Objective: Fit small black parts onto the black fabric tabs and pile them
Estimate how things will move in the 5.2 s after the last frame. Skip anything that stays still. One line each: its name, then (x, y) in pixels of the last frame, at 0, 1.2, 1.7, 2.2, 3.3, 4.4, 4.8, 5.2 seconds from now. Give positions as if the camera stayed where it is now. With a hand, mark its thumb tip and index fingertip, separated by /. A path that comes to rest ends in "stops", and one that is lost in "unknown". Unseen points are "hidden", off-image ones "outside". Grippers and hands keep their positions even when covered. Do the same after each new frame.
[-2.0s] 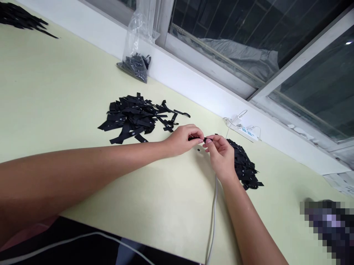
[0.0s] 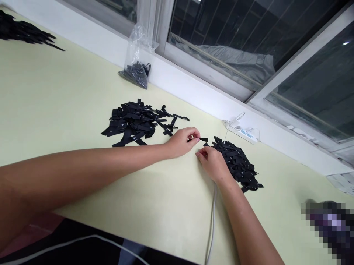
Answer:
left hand: (198, 139)/(198, 140) (201, 147)/(201, 146) (201, 146)/(201, 145) (200, 147)/(200, 146) (200, 146)/(200, 146) (202, 142)/(191, 142) (201, 168)/(202, 172) (202, 164)/(200, 172)
right hand: (198, 153)/(199, 156) (202, 145)/(206, 143) (200, 145)/(205, 143) (201, 146)/(204, 143) (202, 144)/(202, 144) (238, 137)/(249, 154) (228, 137)/(209, 135) (222, 136)/(204, 137)

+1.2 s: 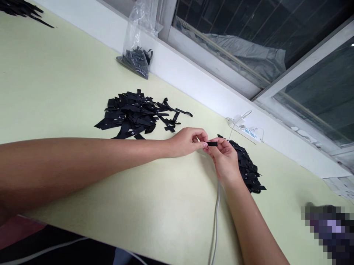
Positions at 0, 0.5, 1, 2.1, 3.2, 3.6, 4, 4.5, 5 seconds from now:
left hand: (207, 146)/(207, 145) (207, 145)/(206, 143) (205, 145)/(206, 144) (206, 144)/(206, 145) (209, 141)/(197, 140) (207, 169)/(208, 173) (207, 164)/(205, 174) (206, 161)/(204, 171) (184, 109)/(190, 112)
right hand: (208, 144)/(212, 142) (207, 144)/(211, 142) (207, 145)/(210, 142) (209, 143)/(208, 142) (248, 137)/(259, 157) (242, 137)/(219, 134) (234, 135)/(212, 136) (229, 135)/(212, 138) (217, 140)/(214, 143)

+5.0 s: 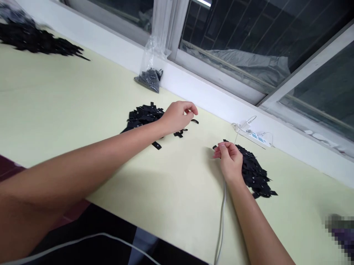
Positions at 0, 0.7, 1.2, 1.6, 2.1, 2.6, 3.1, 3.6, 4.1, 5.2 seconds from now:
black fabric tab: hidden hidden hidden (188, 131) (201, 151) (201, 150) (195, 150) stops
left hand: (190, 117)/(195, 119) (175, 128)/(178, 130) (175, 131)/(175, 134) (188, 130)/(188, 132) (199, 147)/(201, 150) (199, 152)/(207, 152) (192, 151)/(197, 157) (189, 149)/(194, 155) (192, 149)/(197, 151) (192, 150)/(193, 151)
right hand: (220, 143)/(218, 146) (214, 145)/(211, 149) (210, 146)/(208, 150) (212, 143)/(207, 147) (201, 151)/(201, 148) (202, 149)/(200, 149) (196, 152)/(194, 151) (193, 154)/(190, 152) (197, 152)/(197, 152) (198, 153)/(196, 156)

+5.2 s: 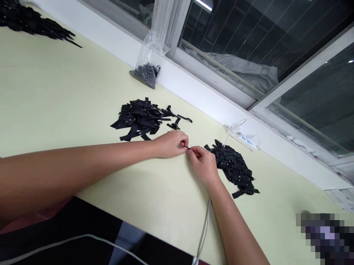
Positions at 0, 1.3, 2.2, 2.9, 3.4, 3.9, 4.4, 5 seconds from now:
black fabric tab: (186, 147) (187, 146) (193, 145) (189, 144) (189, 144) (189, 145) (188, 142) (189, 137)
left hand: (184, 148)/(185, 149) (189, 142)/(191, 146) (192, 147)/(193, 149) (189, 144)/(189, 145) (188, 147)/(190, 148) (188, 147)/(189, 146) (188, 143)/(189, 145) (187, 137)/(188, 138)
right hand: (190, 151)/(188, 154) (192, 151)/(189, 152) (194, 147)/(191, 145) (193, 148)/(192, 146) (193, 146)/(192, 147) (192, 147)/(191, 147) (193, 147)/(191, 147) (190, 155)/(188, 154)

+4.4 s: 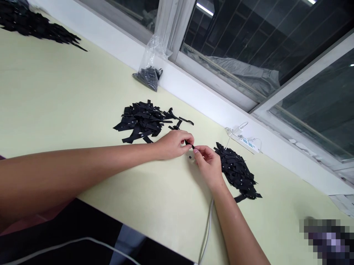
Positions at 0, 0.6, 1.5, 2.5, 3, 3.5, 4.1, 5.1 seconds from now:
black fabric tab: (190, 144) (191, 139) (194, 149) (193, 151) (192, 148) (191, 149) (195, 150) (195, 150)
left hand: (190, 146)/(191, 147) (189, 140)/(190, 141) (191, 150)/(193, 151) (191, 151)/(193, 152) (191, 150)/(193, 152) (190, 151)/(190, 152) stops
right hand: (195, 150)/(193, 149) (191, 157)/(189, 156) (204, 148)/(203, 150) (195, 151)/(193, 152) (191, 152)/(190, 149) (191, 152)/(190, 150) (195, 149)/(196, 150) (195, 150)/(197, 149)

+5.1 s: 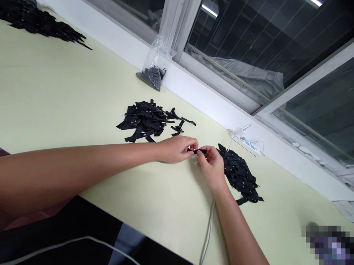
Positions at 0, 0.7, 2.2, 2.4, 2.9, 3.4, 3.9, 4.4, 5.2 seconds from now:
black fabric tab: (197, 151) (197, 151) (197, 151) (197, 151) (198, 151) (209, 151) hidden hidden hidden
left hand: (191, 153)/(195, 153) (192, 154)/(194, 153) (191, 154)/(195, 153) (191, 154)/(194, 153) (193, 154)/(195, 152) (194, 151)/(194, 149) (191, 146)/(192, 144) (177, 100)/(163, 109) unknown
right hand: (198, 151)/(199, 150) (197, 151)/(199, 149) (197, 151)/(199, 150) (197, 151)/(199, 150) (197, 151)/(199, 149) (214, 151)/(216, 150) (256, 159)/(262, 164) (229, 148)/(233, 166) (212, 151)/(223, 164)

